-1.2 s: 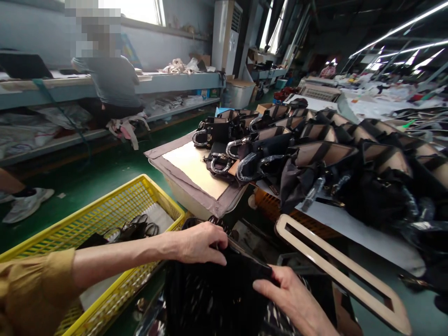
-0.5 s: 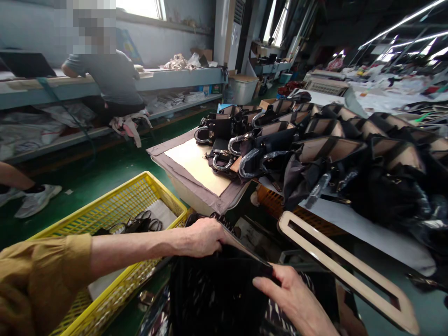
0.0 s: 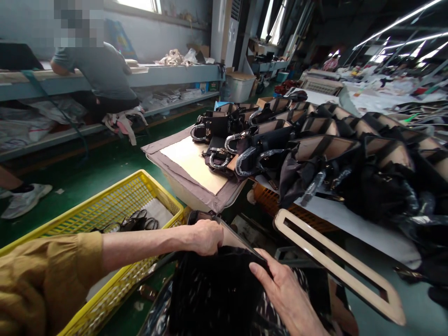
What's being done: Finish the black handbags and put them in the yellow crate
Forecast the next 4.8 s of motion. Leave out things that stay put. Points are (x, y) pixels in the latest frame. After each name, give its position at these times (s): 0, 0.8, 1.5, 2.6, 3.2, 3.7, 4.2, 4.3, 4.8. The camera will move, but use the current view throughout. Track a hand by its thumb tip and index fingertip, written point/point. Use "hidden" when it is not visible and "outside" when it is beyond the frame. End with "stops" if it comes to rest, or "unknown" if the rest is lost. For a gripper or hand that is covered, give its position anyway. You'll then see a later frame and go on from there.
black handbag with plastic-wrapped handles: (218, 285) (218, 281) (220, 275) (222, 270) (224, 269) (220, 268) stops
left hand: (215, 254)/(216, 256) (218, 244)/(221, 247) (216, 238)/(211, 241) (218, 223)/(215, 220) (216, 222)/(223, 214) unknown
right hand: (254, 262)/(249, 252) (251, 248)/(249, 260) (250, 249)/(251, 263) (250, 247)/(251, 261) (250, 246)/(251, 259) (252, 244)/(246, 244) (251, 240)/(248, 242) (251, 237)/(247, 241) (229, 227)/(231, 232)

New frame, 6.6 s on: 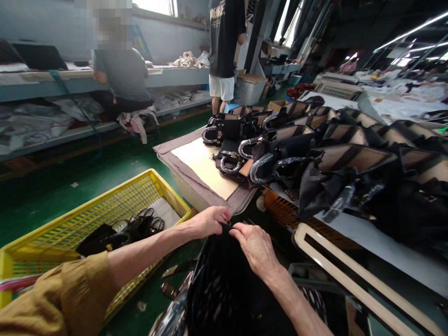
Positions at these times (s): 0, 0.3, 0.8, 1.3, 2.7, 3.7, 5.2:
black handbag with plastic-wrapped handles: (223, 285) (223, 284) (226, 286) (234, 280) (235, 277) (224, 276) (223, 276)
left hand: (217, 234)/(229, 224) (217, 235)/(228, 224) (224, 231)/(227, 234) (222, 237)/(225, 226) (218, 245)/(223, 241) (218, 240)/(223, 243) (222, 232)/(220, 241)
right hand: (233, 231)/(233, 236) (231, 232)/(231, 240) (230, 232)/(229, 240) (233, 227)/(227, 228) (260, 266)/(264, 276) (236, 257)/(227, 249) (226, 251)/(223, 254)

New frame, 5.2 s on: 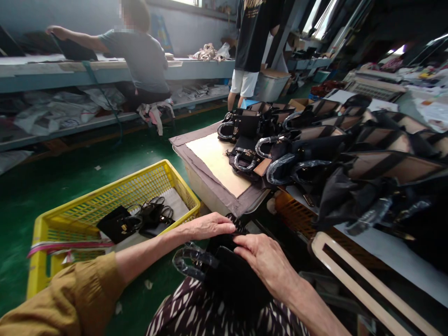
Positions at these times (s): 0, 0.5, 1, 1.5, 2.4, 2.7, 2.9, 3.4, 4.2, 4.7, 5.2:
black handbag with plastic-wrapped handles: (232, 273) (235, 273) (233, 270) (236, 268) (238, 266) (239, 266) (237, 265) (236, 265) (230, 271) (232, 270) (233, 274)
left hand: (235, 229)/(231, 237) (230, 248)/(237, 237) (239, 241)/(236, 241) (234, 235)/(233, 237) (235, 233)/(233, 237) (235, 232)/(236, 235) (237, 236)/(241, 234) (249, 239)/(243, 240) (244, 246)/(248, 249) stops
right hand: (238, 249)/(233, 251) (238, 247)/(233, 256) (237, 241)/(235, 250) (261, 244)/(256, 244) (261, 239)/(263, 244) (261, 238)/(264, 244) (261, 237)/(263, 244) (265, 250)/(268, 235) (274, 258)/(265, 257) (270, 247)/(264, 254) (263, 246)/(259, 253)

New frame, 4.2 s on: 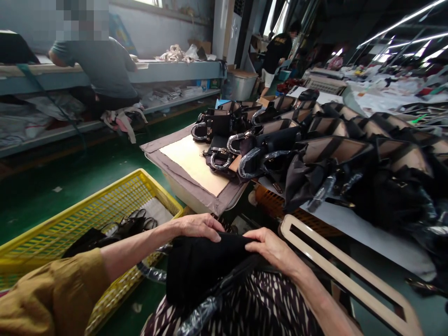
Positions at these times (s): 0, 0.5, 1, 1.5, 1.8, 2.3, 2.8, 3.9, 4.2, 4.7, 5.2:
black handbag with plastic-wrapped handles: (209, 271) (210, 269) (211, 273) (210, 275) (211, 279) (212, 277) (211, 268) stops
left hand: (220, 242)/(225, 245) (220, 241)/(225, 245) (222, 244)/(226, 247) (224, 246)/(226, 250) (223, 247)/(218, 250) (209, 242)/(207, 246) (200, 212)/(203, 224) (209, 236)/(200, 242) (205, 232)/(196, 239) (205, 234)/(194, 240) (204, 235)/(193, 243)
right hand: (249, 247)/(241, 248) (245, 238)/(240, 245) (238, 238)/(235, 246) (233, 241)/(233, 249) (230, 242)/(237, 256) (227, 242)/(238, 254) (219, 234)/(227, 244) (226, 238)/(232, 249) (244, 242)/(241, 248) (256, 222)/(246, 233) (250, 244)/(254, 256)

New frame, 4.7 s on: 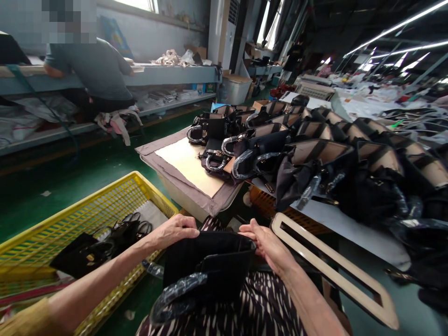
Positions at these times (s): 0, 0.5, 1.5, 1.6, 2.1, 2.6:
black handbag with plastic-wrapped handles: (207, 268) (205, 267) (220, 253) (221, 254) (222, 257) (203, 246)
left hand: (200, 233)/(190, 240) (200, 234)/(188, 242) (203, 236)/(189, 242) (204, 238)/(191, 244) (206, 237)/(194, 242) (192, 210)/(192, 213)
right hand: (249, 221)/(240, 232) (243, 242)/(247, 253) (234, 264)/(232, 264) (242, 264)/(236, 265) (239, 278)/(233, 271) (234, 278)/(234, 282)

